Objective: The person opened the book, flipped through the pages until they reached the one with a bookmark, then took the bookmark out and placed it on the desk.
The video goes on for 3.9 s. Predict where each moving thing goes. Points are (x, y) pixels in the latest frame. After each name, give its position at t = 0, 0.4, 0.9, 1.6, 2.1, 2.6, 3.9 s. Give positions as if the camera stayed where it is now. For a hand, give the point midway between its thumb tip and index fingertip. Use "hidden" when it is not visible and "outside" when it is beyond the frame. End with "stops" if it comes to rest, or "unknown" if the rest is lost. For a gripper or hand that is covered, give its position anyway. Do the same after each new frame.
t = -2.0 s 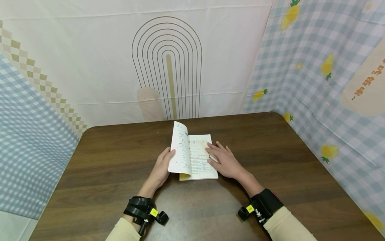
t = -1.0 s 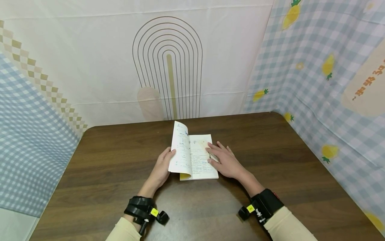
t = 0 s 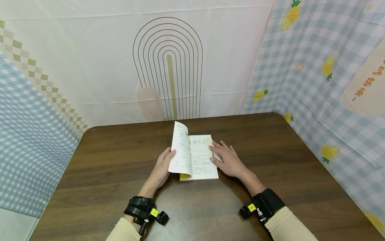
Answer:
cream paper bookmark: (214, 152) (214, 152) (215, 151) (219, 148) (226, 146) hidden hidden
right hand: (211, 152) (212, 152) (214, 151) (218, 150) (225, 147) unknown

